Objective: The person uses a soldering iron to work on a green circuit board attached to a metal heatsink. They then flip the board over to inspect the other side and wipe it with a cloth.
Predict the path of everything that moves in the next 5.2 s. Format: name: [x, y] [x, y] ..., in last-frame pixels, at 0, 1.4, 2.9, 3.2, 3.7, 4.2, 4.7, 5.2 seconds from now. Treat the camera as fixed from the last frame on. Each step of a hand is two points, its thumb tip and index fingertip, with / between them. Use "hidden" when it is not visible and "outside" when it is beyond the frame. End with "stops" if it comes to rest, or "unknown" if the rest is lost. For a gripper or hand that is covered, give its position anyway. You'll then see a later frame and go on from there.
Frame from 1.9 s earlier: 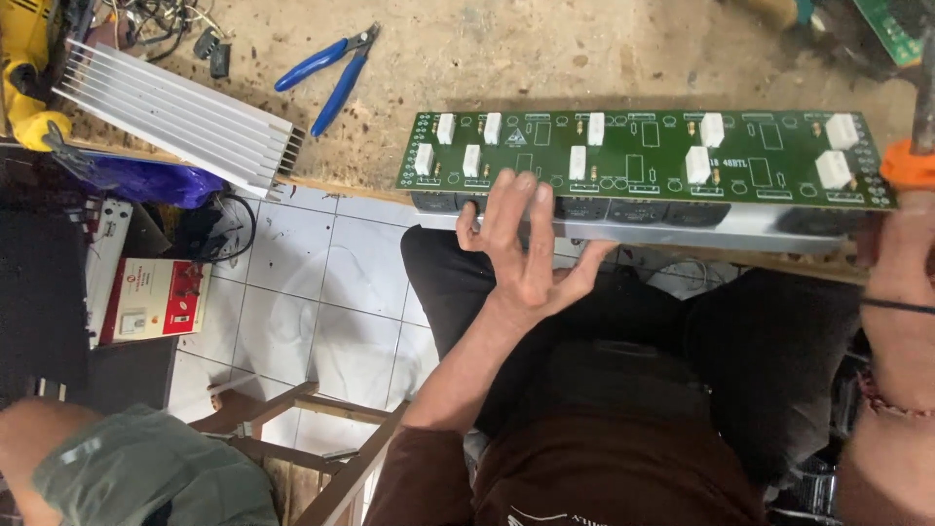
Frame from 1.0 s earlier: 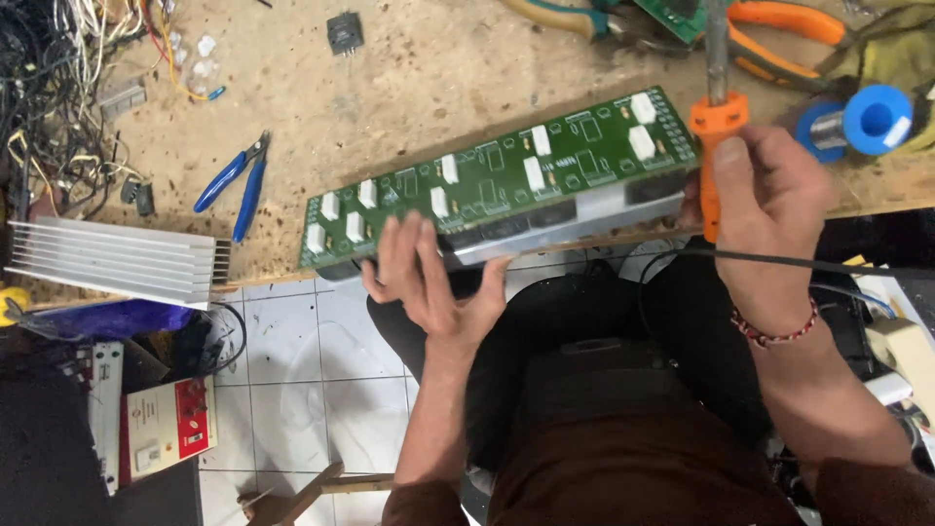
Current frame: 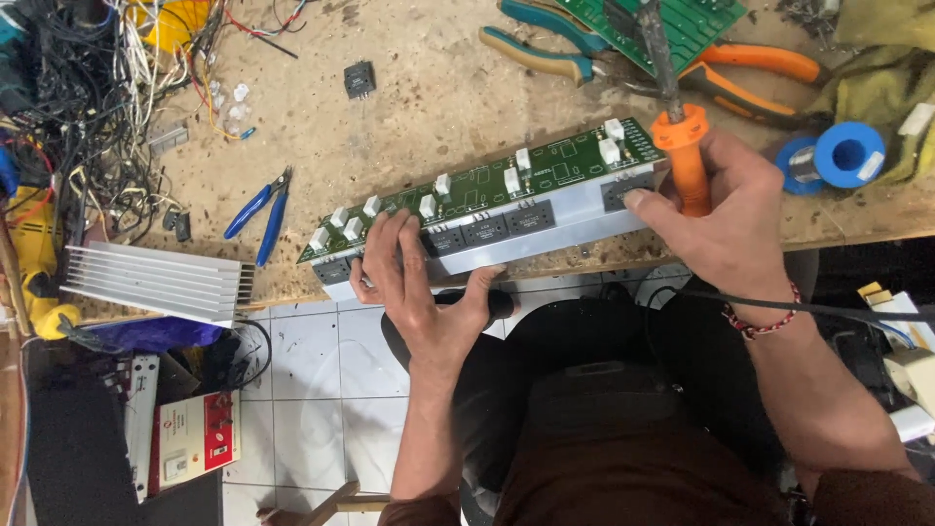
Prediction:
green circuit board on aluminium heatsink: [485, 212] [504, 205] [508, 213] [510, 202] [506, 205] stops
orange-handled soldering iron: [679, 129] [691, 112] [710, 126] [706, 110] [708, 114] [693, 108] stops
left hand: [498, 260]/[415, 220] [466, 242]/[402, 220] [481, 242]/[426, 193] [476, 229]/[440, 176] [476, 236]/[439, 183] [494, 229]/[461, 201] [525, 218]/[503, 168] [516, 229]/[490, 172]
right hand: [632, 189]/[662, 175] [642, 171]/[688, 120] [661, 182]/[688, 162] [666, 167]/[692, 133] [659, 174]/[691, 122] [643, 169]/[690, 116] stops

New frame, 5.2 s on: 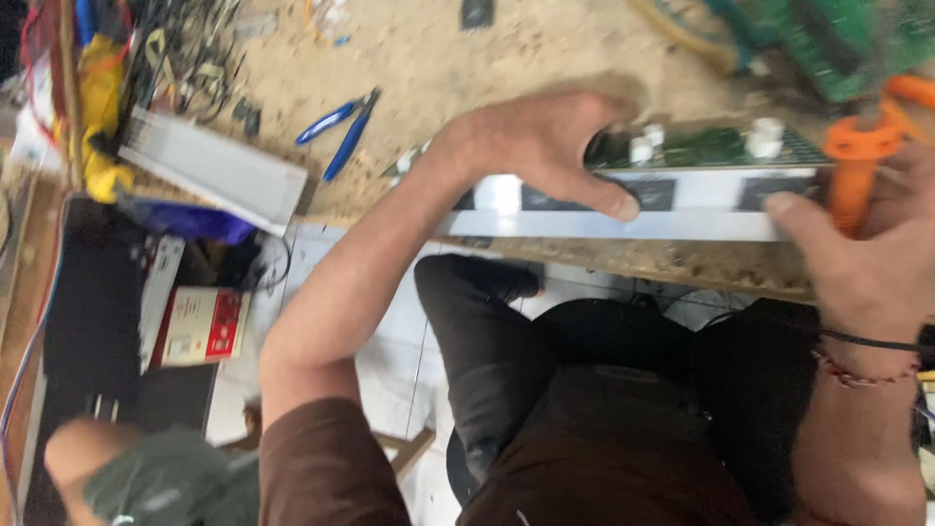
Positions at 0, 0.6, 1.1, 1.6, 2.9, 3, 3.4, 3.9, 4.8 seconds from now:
green circuit board on aluminium heatsink: [606, 183] [612, 191] [601, 204] [590, 208] [594, 215] [593, 215] [585, 218] [582, 196] [567, 200]
orange-handled soldering iron: [862, 140] [865, 176] [854, 209] [837, 217] hidden hidden hidden hidden hidden
left hand: [635, 214]/[611, 146] [537, 245]/[568, 150] [534, 265]/[566, 163] [548, 287]/[570, 158] [656, 268]/[642, 157] [650, 269]/[637, 161] [625, 284]/[623, 168] [631, 278]/[622, 163] [533, 334]/[516, 319]
right hand: [774, 194]/[850, 149] [779, 223]/[817, 174] [756, 258]/[866, 206] [761, 274]/[872, 216] unknown

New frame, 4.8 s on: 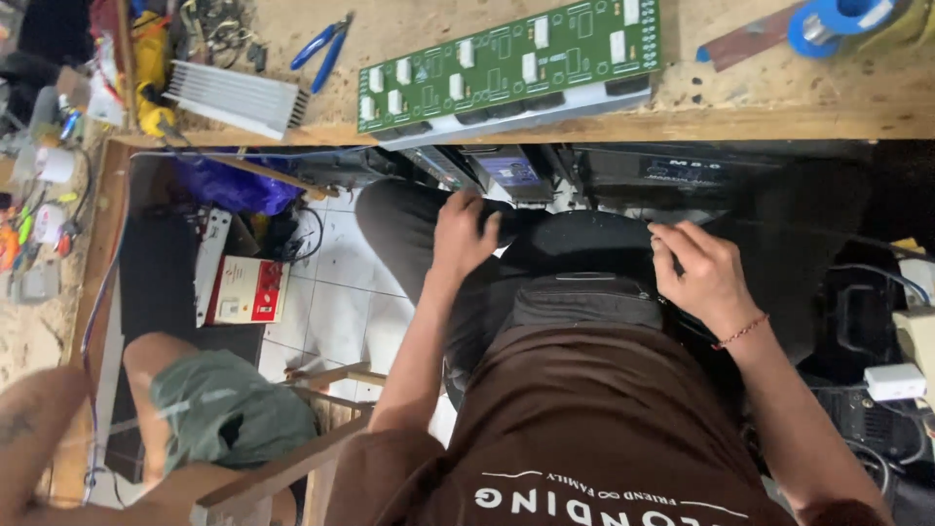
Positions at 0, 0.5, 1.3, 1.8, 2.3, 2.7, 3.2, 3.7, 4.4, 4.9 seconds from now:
green circuit board on aluminium heatsink: [505, 69] [505, 69] [505, 69] [515, 73] [527, 73] [535, 76] [518, 96] [501, 84] [540, 50] [479, 25]
left hand: [496, 214]/[483, 205] [496, 199]/[493, 202] [597, 231]/[575, 252] [418, 181]/[404, 157] [323, 147]/[344, 97] [324, 146]/[353, 96] [349, 151]/[361, 102] [312, 130]/[348, 91] [316, 132]/[356, 88] [310, 119]/[331, 57]
right hand: [654, 236]/[645, 231] [648, 241]/[647, 226] [672, 142]/[668, 134] [617, 89]/[663, 22] [626, 104]/[648, 77] [620, 103]/[646, 60] [615, 91]/[670, 25] [602, 75]/outside [645, 59]/[677, 24] unknown

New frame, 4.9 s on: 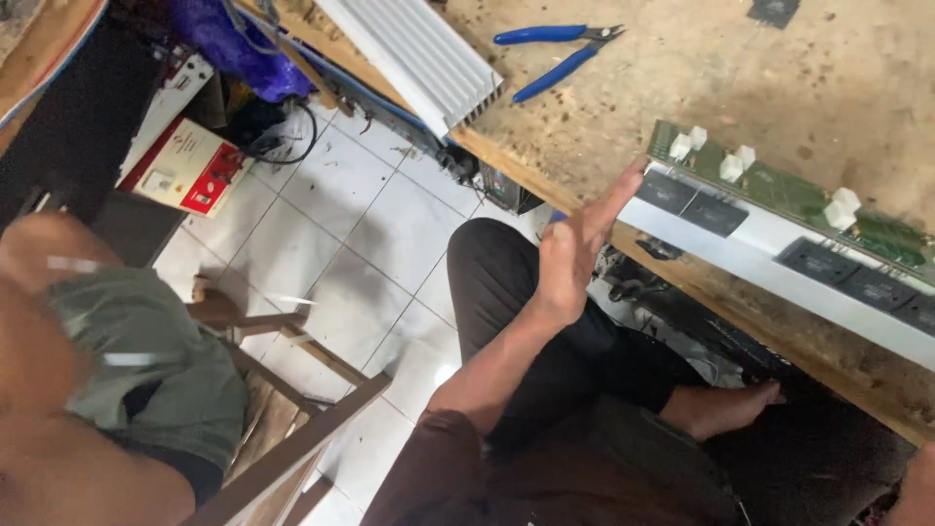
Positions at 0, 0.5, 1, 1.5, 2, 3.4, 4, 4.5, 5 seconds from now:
green circuit board on aluminium heatsink: [825, 251] [849, 268] [871, 266] outside [930, 278] [931, 278] [932, 279] [930, 278] [919, 277]
left hand: [561, 229]/[641, 173] [542, 233]/[605, 167] [851, 321]/[900, 224] outside outside outside [933, 334]/outside [933, 338]/outside [934, 336]/outside

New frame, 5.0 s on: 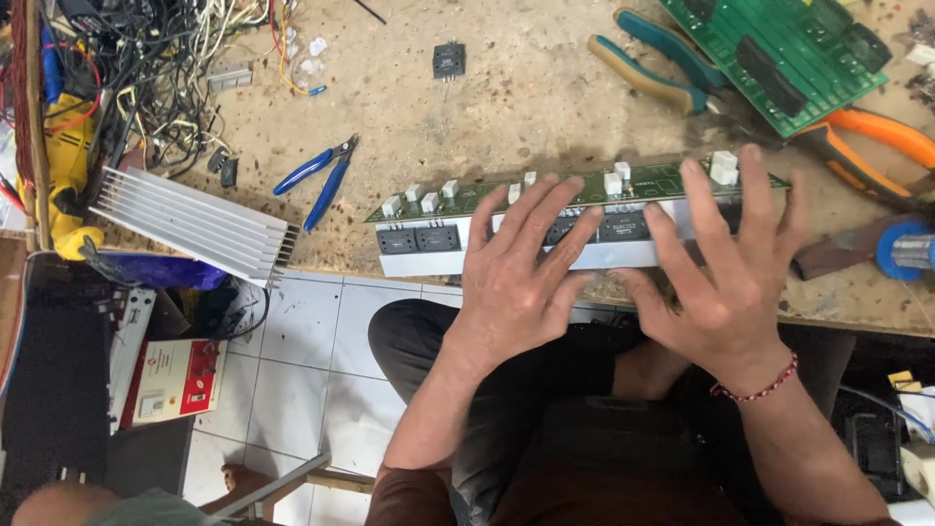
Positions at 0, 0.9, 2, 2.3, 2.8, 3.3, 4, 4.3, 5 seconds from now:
green circuit board on aluminium heatsink: [567, 222] [579, 217] [585, 220] [577, 220] [577, 212] [572, 219] [572, 220] [573, 227] [577, 199]
left hand: [592, 262]/[600, 208] [603, 269]/[618, 212] [619, 272]/[636, 209] [623, 268]/[637, 206] [623, 247]/[633, 184] [578, 244]/[610, 184] [532, 260]/[537, 186] [521, 252]/[518, 182] [467, 261]/[387, 214]
right hand: [613, 267]/[650, 212] [698, 262]/[781, 193] [700, 263]/[773, 206] [693, 322]/[754, 289] [733, 375]/[760, 352] [702, 263]/[806, 180] [709, 242]/[768, 154] [570, 277]/[604, 175] [540, 232]/[500, 140]

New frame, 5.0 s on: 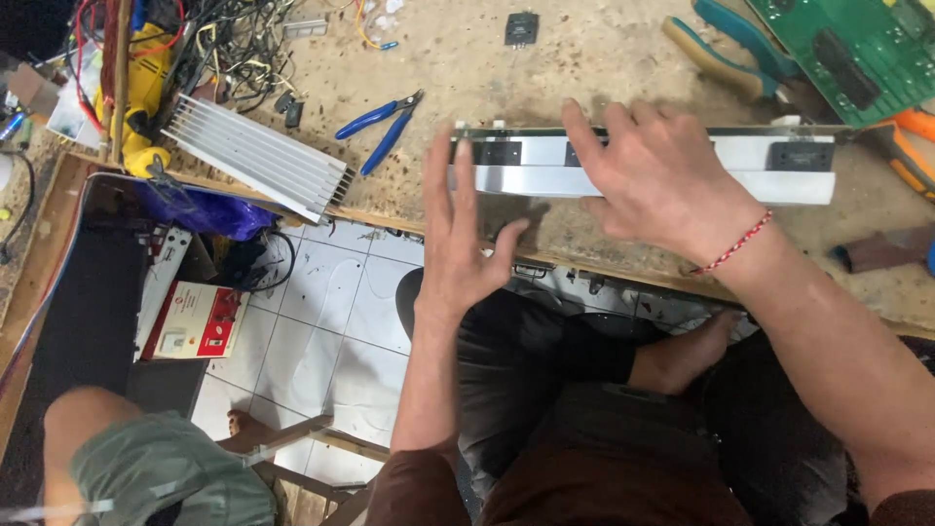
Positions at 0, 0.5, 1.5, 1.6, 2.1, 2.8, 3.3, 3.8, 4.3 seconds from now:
green circuit board on aluminium heatsink: [640, 164] [639, 179] stops
left hand: [524, 210]/[465, 148] [460, 255]/[407, 231] [584, 220]/[574, 140] [586, 217]/[576, 143] [574, 206]/[572, 154] [558, 203]/[568, 152] [561, 203]/[569, 151] [559, 203]/[567, 154] [567, 202]/[568, 153]
right hand: [591, 200]/[571, 102] [596, 209]/[578, 133] [599, 187]/[584, 130] [606, 187]/[585, 129] [611, 176]/[592, 128] stops

